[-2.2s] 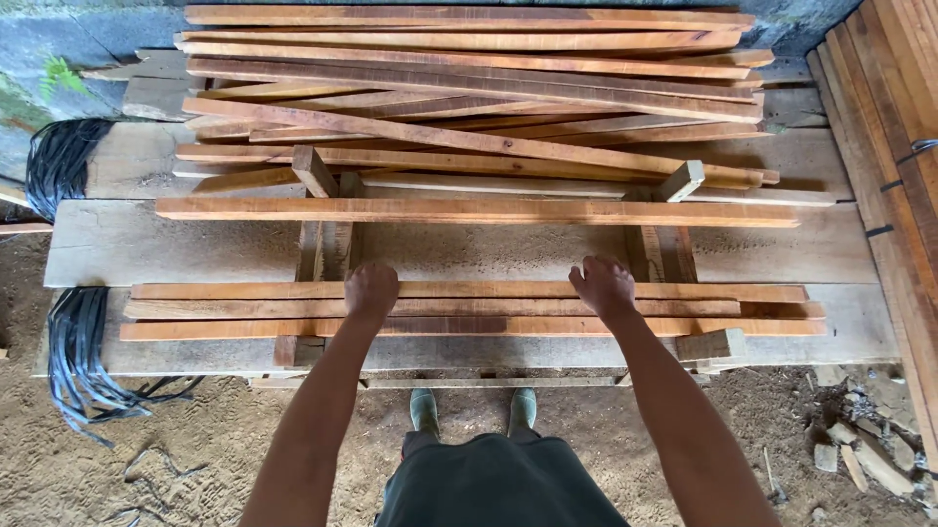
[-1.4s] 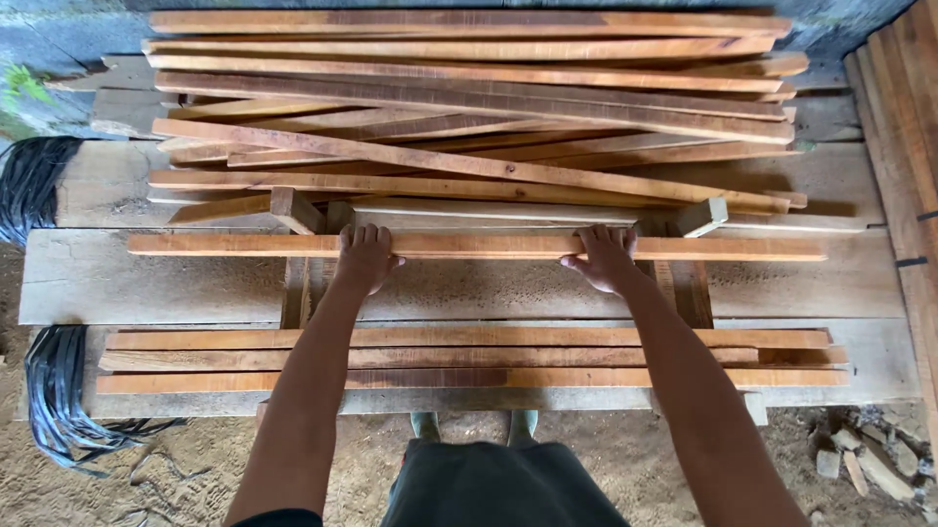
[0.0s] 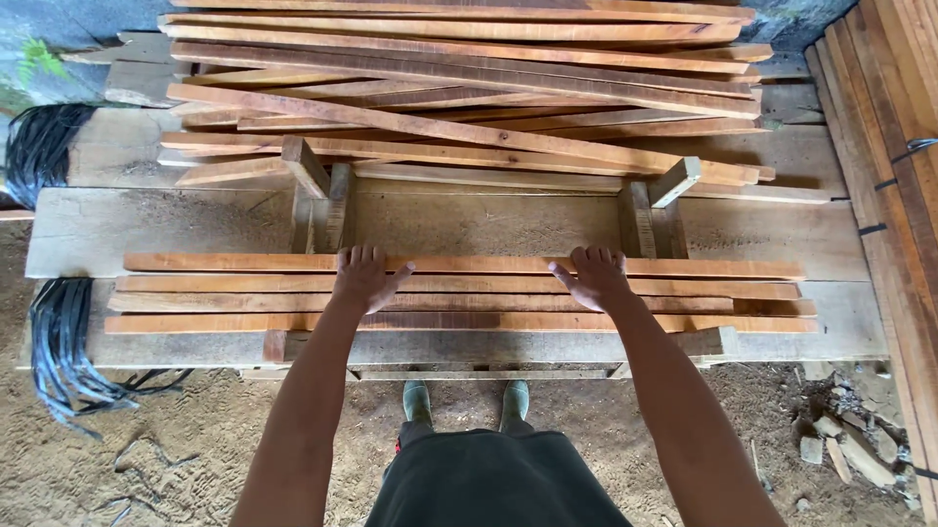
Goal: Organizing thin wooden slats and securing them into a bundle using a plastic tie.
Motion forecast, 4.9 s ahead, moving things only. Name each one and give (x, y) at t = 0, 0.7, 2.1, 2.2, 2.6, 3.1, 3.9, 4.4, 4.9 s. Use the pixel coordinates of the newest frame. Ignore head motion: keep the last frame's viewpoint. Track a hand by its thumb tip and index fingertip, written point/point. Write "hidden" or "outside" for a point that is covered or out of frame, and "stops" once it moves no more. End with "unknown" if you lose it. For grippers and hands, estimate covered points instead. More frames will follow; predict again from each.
orange wooden slat: (469, 265) (474, 271) (479, 276) (481, 277) (478, 275) (472, 274) (448, 272) (438, 268) (447, 271)
left hand: (411, 268)/(379, 268) (396, 272)/(384, 273) (379, 275)/(373, 273) (380, 276)/(369, 277) (377, 272)/(364, 275) (378, 273)/(361, 274) (374, 268)/(359, 271) (382, 272)/(362, 256) (393, 283)/(381, 252)
right hand: (554, 269)/(576, 267) (562, 277)/(581, 262) (616, 275)/(625, 275) (626, 274)/(634, 275) (629, 267)/(635, 271) (611, 268)/(621, 273) (451, 271)/(465, 267) (452, 270)/(464, 261) (448, 271)/(470, 268)

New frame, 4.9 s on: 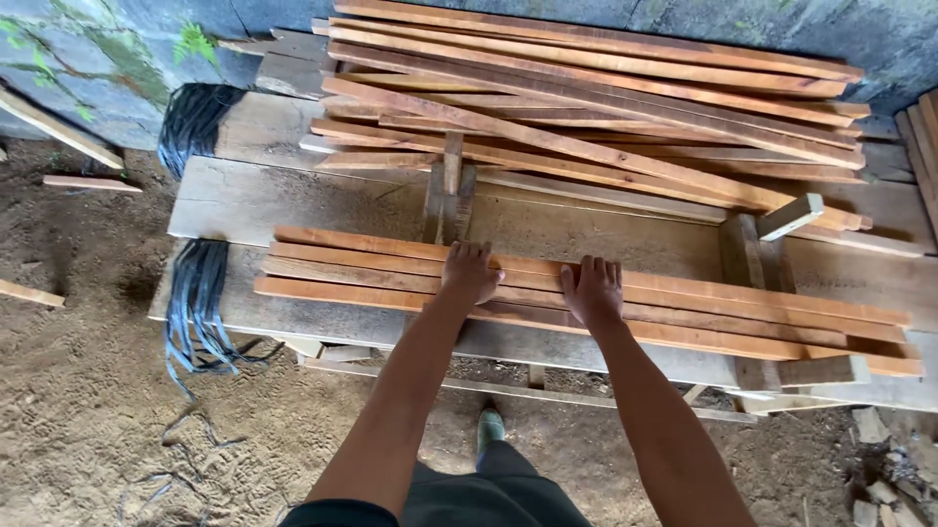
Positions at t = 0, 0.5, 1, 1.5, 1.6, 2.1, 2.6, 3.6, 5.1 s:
orange wooden slat: (557, 269) (558, 263) (556, 269) (555, 267) (557, 271) (552, 266) (544, 259) (540, 259) (571, 276)
black plastic tie: hidden hidden hidden hidden hidden hidden hidden (192, 240) (359, 216)
left hand: (499, 276)/(487, 246) (384, 265)/(375, 234) (358, 260)/(357, 232) (358, 258)/(358, 234) (358, 257)/(359, 235) (355, 266)/(360, 239) (251, 243)/(258, 242) (202, 224)/(206, 224) (344, 202)/(371, 207)
right hand: (563, 268)/(583, 268) (471, 259)/(498, 255) (446, 268)/(474, 247) (441, 262)/(473, 238) (437, 265)/(476, 242) (395, 273)/(423, 250) (403, 269)/(424, 247) (402, 265)/(424, 247) (409, 278)/(399, 285)

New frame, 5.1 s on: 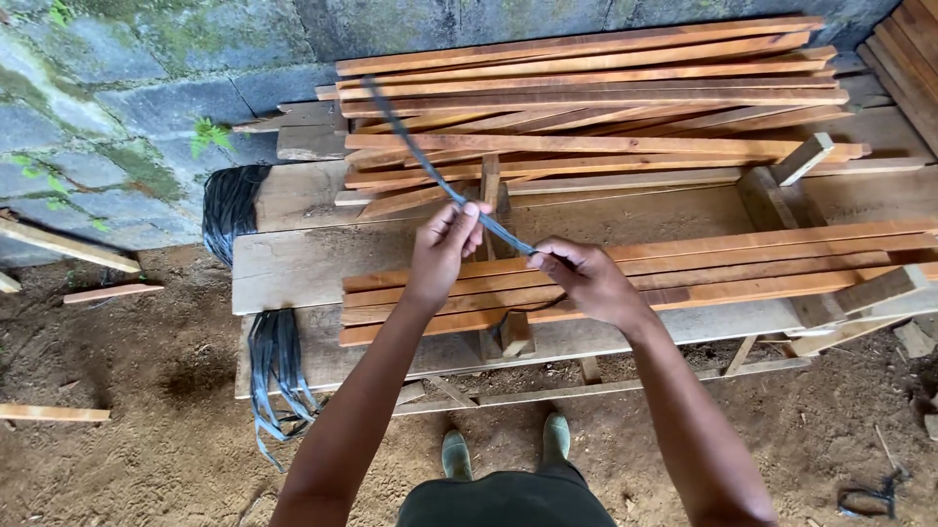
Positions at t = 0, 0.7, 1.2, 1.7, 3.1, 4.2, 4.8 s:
black plastic tie: (484, 220) (639, 187) (632, 210) (619, 211) (588, 214) (584, 246) (582, 247)
left hand: (469, 209)/(489, 210) (647, 247)/(640, 220) (577, 226)/(565, 229) (500, 229)/(494, 233) (529, 228)/(525, 228) (587, 326)/(584, 321) (551, 348)/(559, 331)
right hand: (542, 265)/(535, 274) (649, 187)/(635, 197) (745, 162)/(735, 169) (743, 185)/(735, 186) (615, 214)/(609, 209) (585, 243)/(581, 243) (592, 242)/(583, 248)

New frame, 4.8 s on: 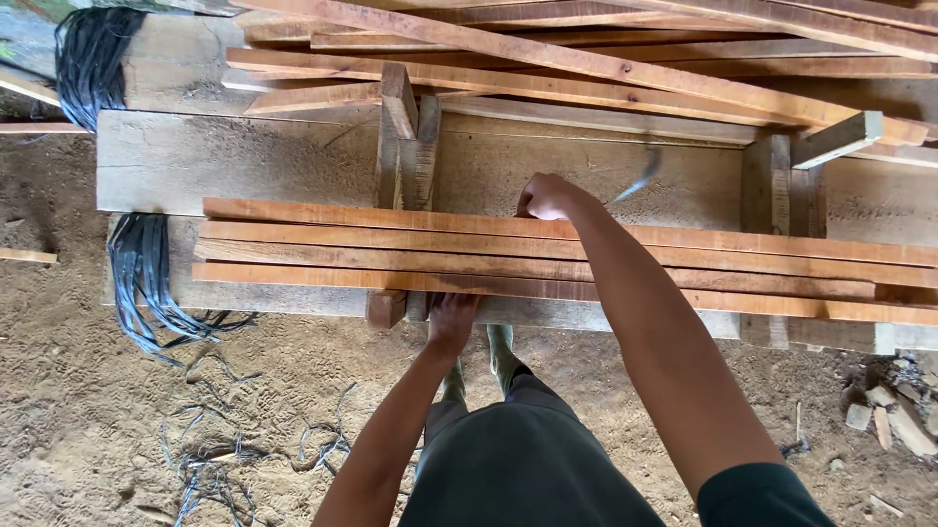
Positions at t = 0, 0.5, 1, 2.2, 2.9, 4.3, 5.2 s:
black plastic tie: (523, 212) (518, 221) (463, 321) (471, 268) (472, 255) (476, 267) (471, 263)
left hand: (467, 315)/(481, 299) (454, 332)/(469, 314) (454, 344)/(467, 327) (475, 219)/(483, 214) (472, 187)/(480, 180) (487, 218)/(495, 231) (476, 200)/(488, 221)
right hand: (531, 213)/(521, 216) (527, 219)/(535, 211) (497, 246)/(496, 237) (488, 176)/(478, 182) (480, 193)/(473, 195) (504, 182)/(498, 192) (492, 222)/(487, 210)

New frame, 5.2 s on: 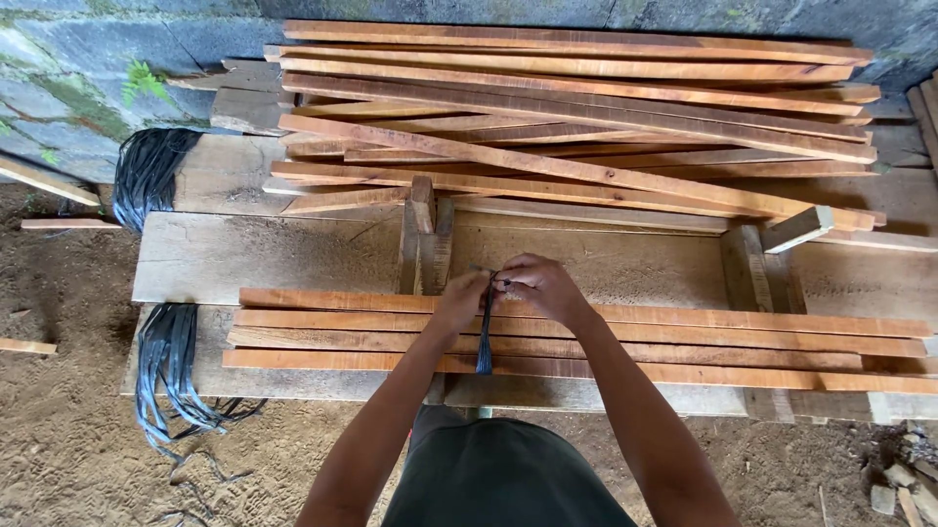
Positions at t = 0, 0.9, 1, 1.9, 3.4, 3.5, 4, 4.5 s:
left hand: (489, 271)/(500, 290) (489, 272)/(494, 268) (488, 272)/(493, 268) (478, 268)/(467, 261) (482, 283)/(481, 280) (482, 283)/(479, 284) (474, 300)/(469, 307) (460, 277)/(473, 294)
right hand: (504, 291)/(499, 280) (492, 259)/(496, 254) (492, 263)/(496, 261) (499, 266)/(502, 262) (493, 280)/(495, 276) (495, 278)/(495, 277) (499, 268)/(498, 268) (492, 258)/(490, 267)

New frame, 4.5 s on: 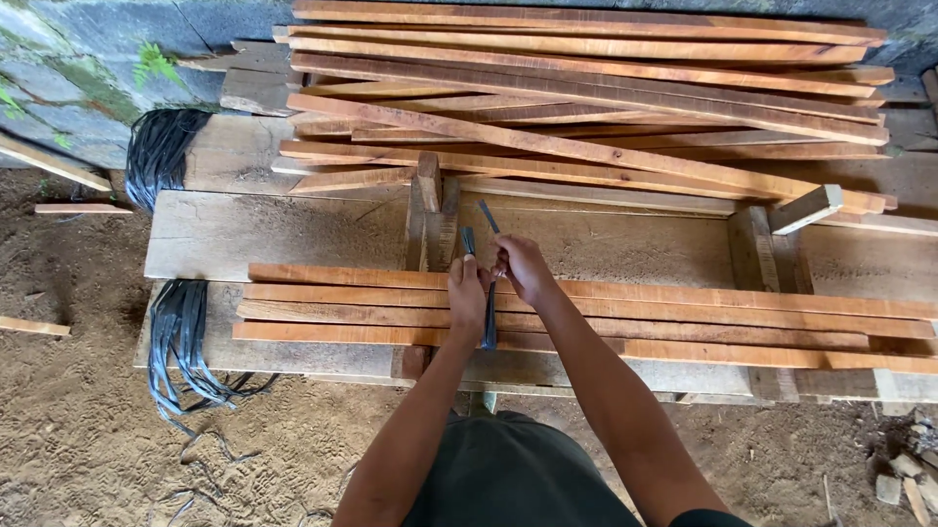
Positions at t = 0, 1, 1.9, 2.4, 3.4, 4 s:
left hand: (465, 255)/(477, 271) (469, 271)/(478, 272) (475, 275)/(485, 295) (468, 284)/(480, 298) (462, 285)/(476, 298) (470, 281)/(478, 293)
right hand: (496, 237)/(495, 246) (498, 220)/(497, 240) (483, 234)/(486, 248) (484, 227)/(482, 242) (474, 232)/(475, 249) (480, 228)/(483, 246)

